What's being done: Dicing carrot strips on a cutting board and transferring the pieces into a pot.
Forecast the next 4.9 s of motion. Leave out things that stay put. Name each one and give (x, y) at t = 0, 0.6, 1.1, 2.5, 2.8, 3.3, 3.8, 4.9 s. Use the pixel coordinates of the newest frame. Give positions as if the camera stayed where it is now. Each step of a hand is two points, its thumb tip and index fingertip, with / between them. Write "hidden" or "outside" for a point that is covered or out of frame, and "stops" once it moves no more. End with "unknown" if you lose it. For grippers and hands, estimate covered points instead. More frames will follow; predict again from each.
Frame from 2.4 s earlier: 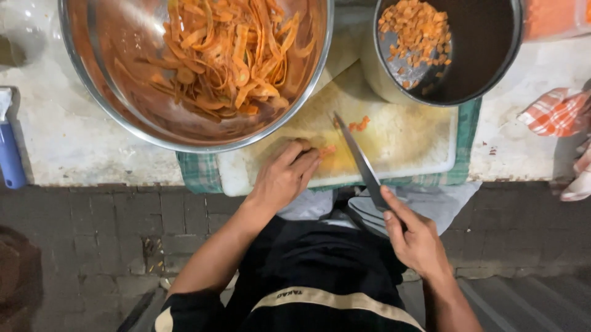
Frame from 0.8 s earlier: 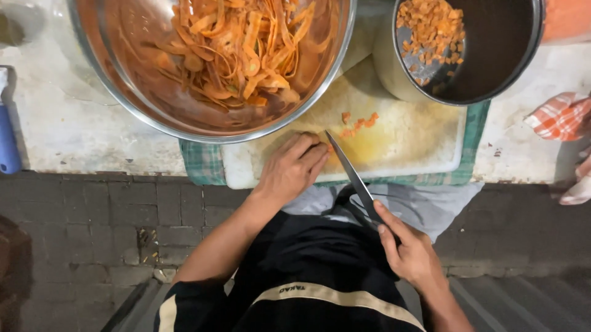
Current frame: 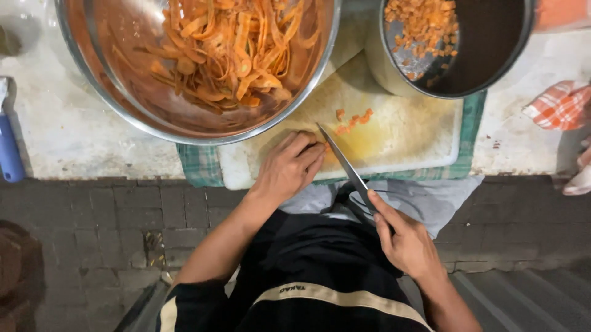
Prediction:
kitchen knife with black handle: (354, 177) (352, 182) (395, 182) (420, 164) (449, 195) (427, 181) (443, 171) (436, 155)
small bunch of carrot pieces: (328, 145) (341, 131) (357, 122) outside hidden hidden hidden hidden
left hand: (322, 152)/(325, 147) (324, 151)/(325, 146) (339, 139)/(344, 114) outside outside (383, 161)/(380, 134) (409, 132)/(426, 127) outside
right hand: (381, 221)/(374, 195) (377, 225)/(370, 199) (410, 224)/(411, 194) (405, 229)/(421, 199) (428, 241)/(449, 217) (420, 224)/(437, 195) (428, 216)/(452, 188) (422, 201)/(445, 171)

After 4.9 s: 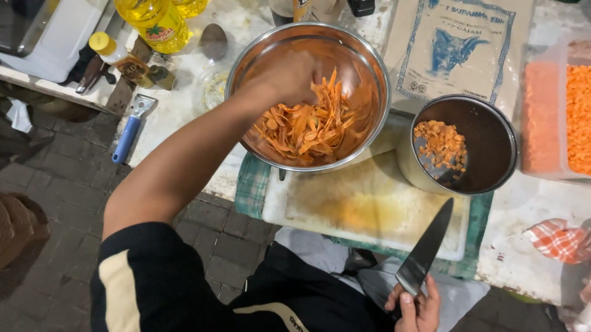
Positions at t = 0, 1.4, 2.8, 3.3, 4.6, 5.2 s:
kitchen knife with black handle: (422, 258) (410, 277) (382, 258) (383, 248) (387, 233) outside
metal pot with dark interior: (458, 145) (458, 145) (458, 145) (458, 145) (458, 145) (483, 188)
bunch of carrot strips: hidden (360, 226) (369, 226) (369, 225) (365, 234) (370, 241)
left hand: (309, 102)/(315, 87) (360, 222)/(359, 224) (368, 230)/(372, 227) (373, 227)/(370, 228) (369, 238)/(373, 224) (444, 213)/(457, 207)
right hand: (407, 297)/(428, 274) (395, 317)/(409, 293) (391, 307)/(395, 273) (397, 288)/(393, 254) (398, 271)/(395, 239) outside

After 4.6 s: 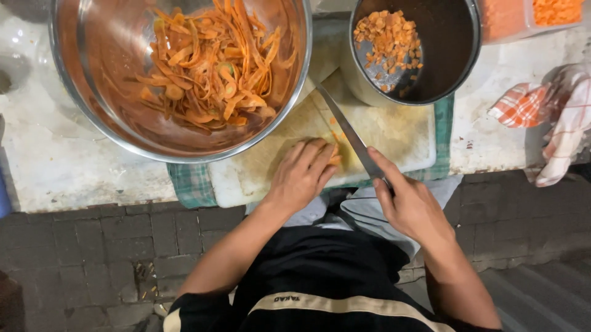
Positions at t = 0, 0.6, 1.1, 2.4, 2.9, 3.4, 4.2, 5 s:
kitchen knife with black handle: (358, 148) (480, 217) (397, 163) (403, 178) (389, 158) (376, 126) (379, 134) (370, 123)
metal pot with dark interior: (412, 46) (463, 44) (469, 47) stops
bunch of carrot strips: (333, 159) (342, 164) (342, 157) (364, 155) (371, 153) (377, 152) (372, 149) (368, 152)
left hand: (340, 162)/(338, 146) (417, 97)/(432, 83) (346, 164)/(342, 129) (361, 132)/(368, 127) (375, 155)/(373, 154) (381, 149)/(377, 153) (376, 150)/(373, 146) (370, 153)/(370, 149)
right hand: (381, 185)/(369, 152) (455, 242)/(497, 227) (408, 208)/(412, 180) (415, 218)/(416, 190) (404, 206)/(402, 173) (395, 174)/(389, 138) (393, 185)/(387, 146) (384, 169)/(381, 129)

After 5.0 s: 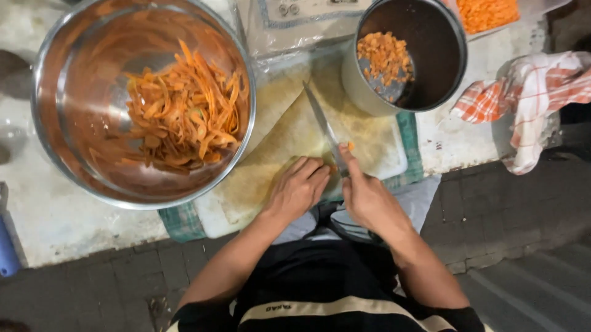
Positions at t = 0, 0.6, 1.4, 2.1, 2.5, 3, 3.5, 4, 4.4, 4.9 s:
kitchen knife with black handle: (332, 140) (327, 134) (326, 146) (324, 134) (325, 148) (321, 150) (321, 154) (318, 150) (330, 144) (367, 156)
bunch of carrot strips: (331, 169) (329, 165) (324, 168) (316, 166) (318, 173) (319, 174) (321, 173) (329, 163) (324, 165) (341, 157)
left hand: (331, 171)/(331, 166) (324, 171)/(327, 167) (321, 169)/(323, 170) (310, 171)/(311, 172) (311, 172)/(311, 178) (312, 171)/(312, 180) (313, 174)/(314, 176) (311, 172)/(313, 174) (320, 172)/(317, 172) (348, 171)/(323, 128)
right hand: (352, 181)/(344, 145) (346, 183)/(338, 146) (341, 200)/(339, 162) (337, 182)/(335, 145) (338, 197)/(336, 162) (338, 201)/(334, 164) (338, 204)/(334, 166) (333, 199)/(329, 160) (349, 188)/(342, 148) (387, 186)/(382, 162)

